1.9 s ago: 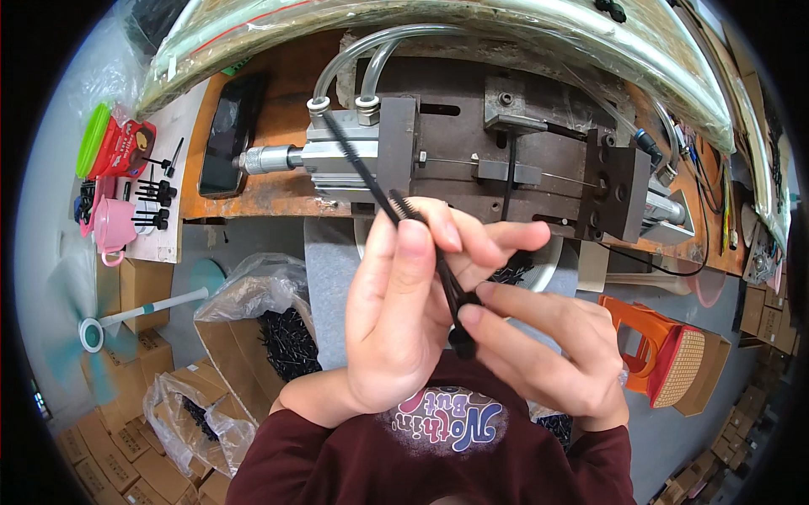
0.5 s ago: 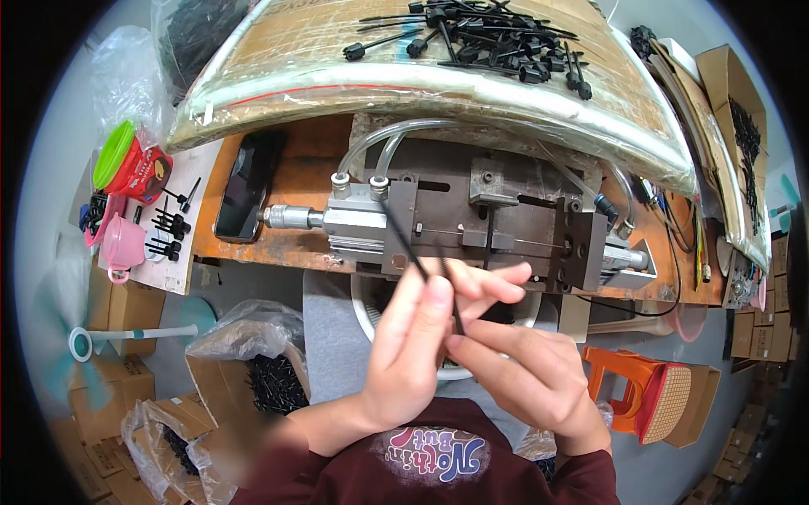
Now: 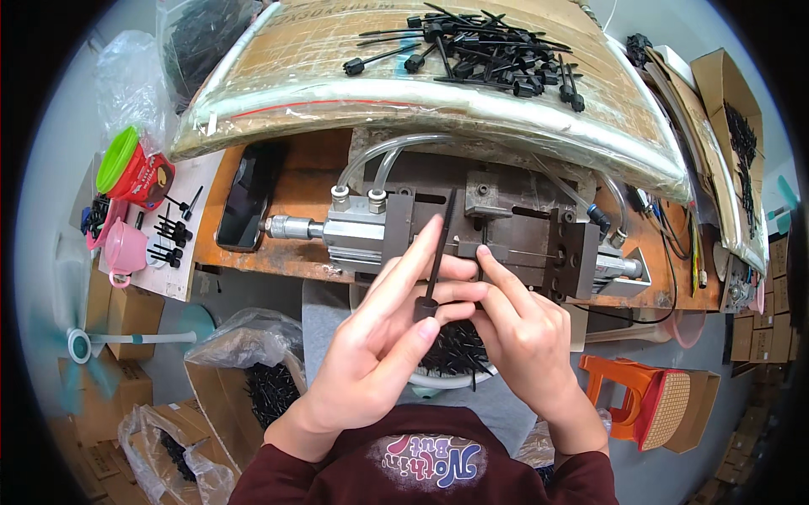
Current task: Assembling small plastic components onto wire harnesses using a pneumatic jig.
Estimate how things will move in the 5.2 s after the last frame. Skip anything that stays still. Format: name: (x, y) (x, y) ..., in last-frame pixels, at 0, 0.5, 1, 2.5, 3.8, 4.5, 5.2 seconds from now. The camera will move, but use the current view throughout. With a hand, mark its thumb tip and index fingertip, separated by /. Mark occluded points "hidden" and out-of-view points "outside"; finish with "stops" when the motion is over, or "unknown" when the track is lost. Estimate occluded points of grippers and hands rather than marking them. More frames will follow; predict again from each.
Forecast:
black cable tie: (439, 259) (481, 255) (485, 234) hidden hidden hidden hidden
black cable tie: hidden hidden hidden (537, 299) (486, 254) hidden hidden
black cable tie: hidden hidden hidden (575, 273) (591, 289) (486, 247) (491, 298)
left hand: (441, 316)/(428, 223) (470, 336)/(472, 311) (473, 315)/(480, 294) (464, 348)/(510, 325) (479, 329)/(482, 305) (511, 95)/(498, 77) (481, 268)/(507, 219)
right hand: (478, 310)/(487, 296) (530, 57)/(519, 35) (516, 54)/(497, 34) (580, 281)/(548, 286) (666, 280)/(574, 273) (481, 320)/(487, 307) (583, 107)/(575, 81)

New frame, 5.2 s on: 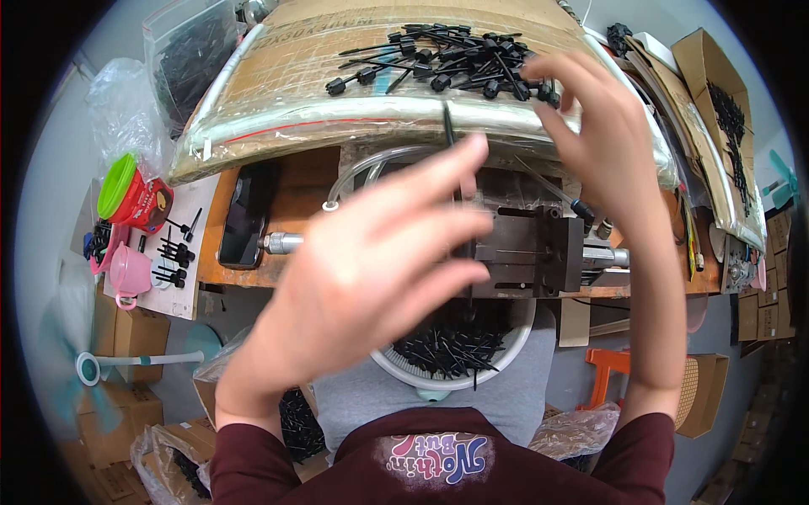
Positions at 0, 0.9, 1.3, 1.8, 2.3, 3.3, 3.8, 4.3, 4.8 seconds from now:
black cable tie: (453, 158) (472, 238) (471, 265) hidden hidden hidden hidden hidden hidden
bunch of black cable ties: (506, 63) (504, 62) (557, 26) (542, 43) (526, 87) (570, 14) (574, 17) (541, 190) (568, 225)
left hand: (459, 268)/(478, 220) (467, 313)/(469, 292) (486, 352)/(484, 306) (495, 102)/(468, 33) (488, 115)/(499, 77) (469, 304)/(475, 271) (468, 312)/(470, 293) (483, 308)/(449, 206) (467, 330)/(463, 307)
right hand: (550, 101)/(539, 77) (504, 69)/(498, 51) (562, 5)/(556, 12) (547, 23)/(537, 22) (579, 51)/(555, 41) (542, 27)/(540, 21) outside (580, 152)/(557, 151) (606, 201)/(590, 189)

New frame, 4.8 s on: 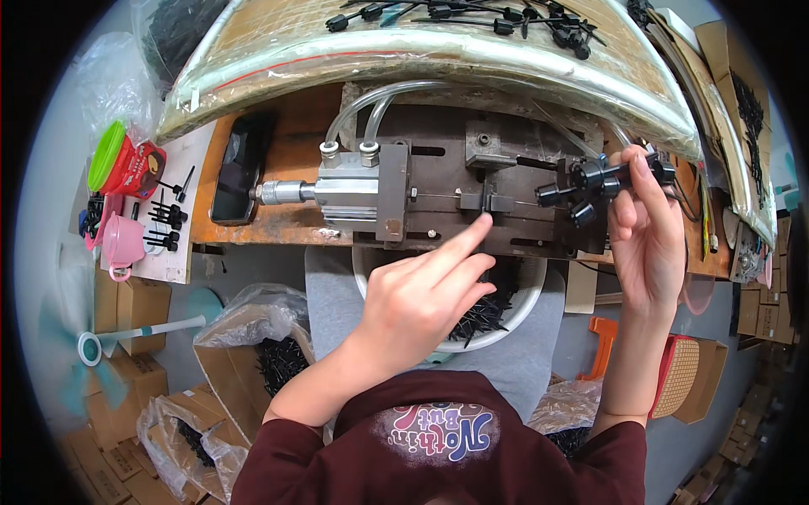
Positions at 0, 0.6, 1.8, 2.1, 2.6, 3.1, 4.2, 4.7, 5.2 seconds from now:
bunch of black cable ties: (600, 183) (555, 255) (409, 274) (415, 266) (428, 276) (363, 265) (400, 256) (395, 252) hidden
black cable tie: hidden hidden hidden hidden (497, 231) (490, 204) hidden hidden hidden
black cable tie: hidden hidden hidden hidden hidden hidden hidden (509, 222) (490, 202)
left hand: (483, 289)/(480, 264) (527, 284)/(534, 217) (409, 247)/(429, 296) (418, 247)/(432, 286) (447, 266)/(449, 298) (358, 240)/(402, 281) (423, 250)/(476, 226) (424, 248)/(463, 219) (294, 208)/(438, 222)
right hand: (641, 163)/(624, 148) (536, 252)/(535, 251) (485, 265)/(486, 244) (472, 299)/(485, 270) (487, 285)/(500, 263) (480, 278)/(482, 247) (472, 303)/(470, 274) (496, 289)/(506, 264) (496, 271)/(493, 247)

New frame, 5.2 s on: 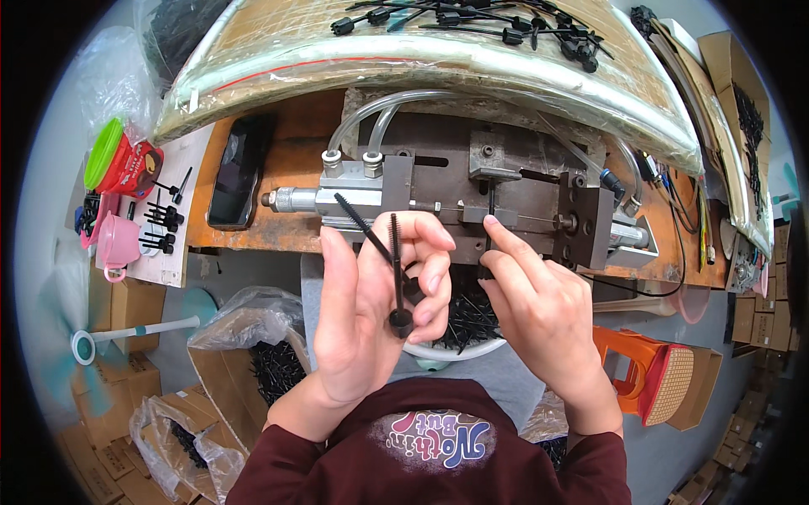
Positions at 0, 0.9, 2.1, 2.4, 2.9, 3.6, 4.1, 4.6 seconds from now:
black cable tie: (397, 278) (491, 212) hidden hidden hidden hidden hidden hidden
black cable tie: (375, 242) (461, 238) (489, 206) (492, 232) hidden hidden hidden hidden
bunch of black cable ties: hidden outside outside outside (549, 271) (612, 302) (578, 340) (556, 324)
black cable tie: hidden hidden hidden hidden hidden (491, 210) (492, 227) hidden
left hand: (295, 223)/(440, 238) (445, 313)/(451, 256) (481, 285)/(484, 266) (485, 324)/(487, 297) (491, 292)/(492, 208) (474, 286)/(482, 264) (519, 349)/(533, 304) (482, 359)/(511, 328)
right hand: (495, 285)/(493, 261) (495, 288)/(495, 265) (503, 9)/outside outside (555, 214)/(554, 169) (565, 287)/(586, 272) (542, 309)/(558, 288) (543, 310)/(531, 296)

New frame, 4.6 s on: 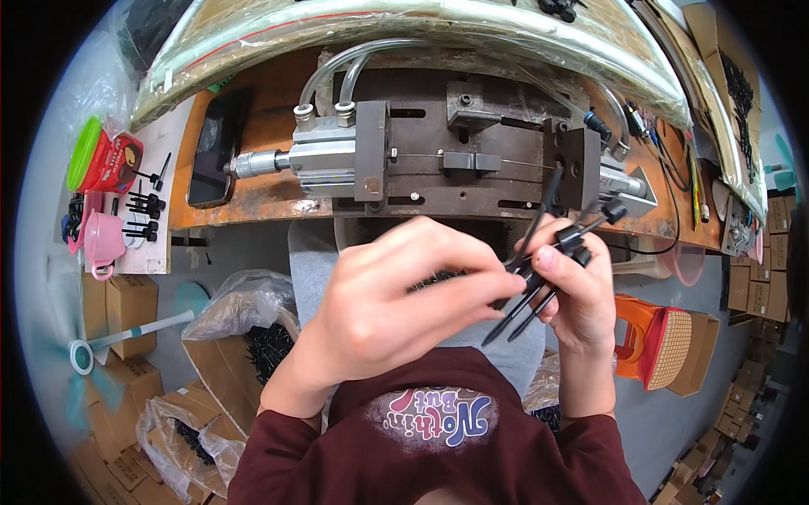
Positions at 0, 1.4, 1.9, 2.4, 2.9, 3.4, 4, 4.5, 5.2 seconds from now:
bunch of black cable ties: (552, 263) (580, 244) (572, 237) (551, 263) (601, 231) (556, 247) (550, 246) (564, 240) (594, 264)
black cable tie: hidden (473, 154) (472, 189) hidden hidden hidden hidden hidden hidden
black cable tie: hidden hidden hidden (484, 195) (474, 155) hidden hidden hidden hidden
black cable tie: hidden hidden hidden hidden hidden hidden hidden (502, 205) (472, 158)
left hand: (475, 310)/(504, 272) (476, 238)/(474, 210) (499, 320)/(513, 256) (467, 275)/(481, 234) (476, 240)/(476, 209) (524, 284)/(537, 240) (501, 265)/(507, 231) (474, 259)/(489, 234) (464, 239)/(470, 223)
right hand: (537, 253)/(523, 241) (578, 230)/(583, 224) (564, 216)/(560, 220) (560, 228)/(537, 237) (607, 241)/(597, 205) (566, 245)/(533, 201) (544, 248)/(520, 205) (556, 240)/(522, 216) (596, 259)/(538, 256)

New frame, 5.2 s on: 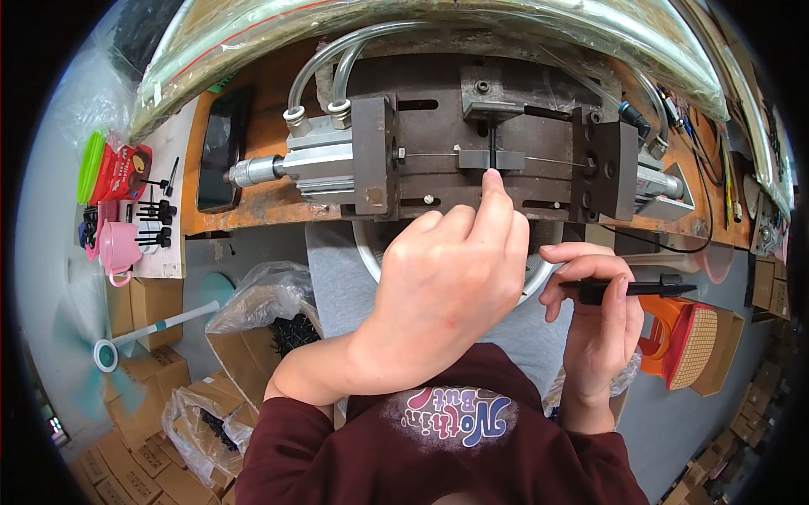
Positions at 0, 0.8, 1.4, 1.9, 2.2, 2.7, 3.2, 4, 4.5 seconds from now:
bunch of black cable ties: (626, 289) (602, 237) hidden hidden hidden hidden hidden hidden hidden
black cable tie: hidden hidden (547, 271) (491, 152) (490, 149) hidden hidden hidden hidden
black cable tie: hidden hidden hidden (669, 236) (609, 196) (486, 158) (495, 146) hidden hidden
bunch of black cable ties: hidden hidden hidden hidden outside hidden hidden (628, 171) (582, 221)
left hand: (484, 246)/(490, 229) (535, 306)/(553, 272) (526, 333)/(549, 283) (481, 243)/(491, 218) (525, 272)/(545, 207) (488, 258)/(487, 229) (505, 248)/(504, 209) (483, 251)/(490, 226) (532, 289)/(549, 217)
right hand: (628, 277)/(564, 269) (594, 228)/(514, 217) (520, 222)/(537, 157) (678, 226)/(611, 253) (587, 180)/(585, 191) outside unknown

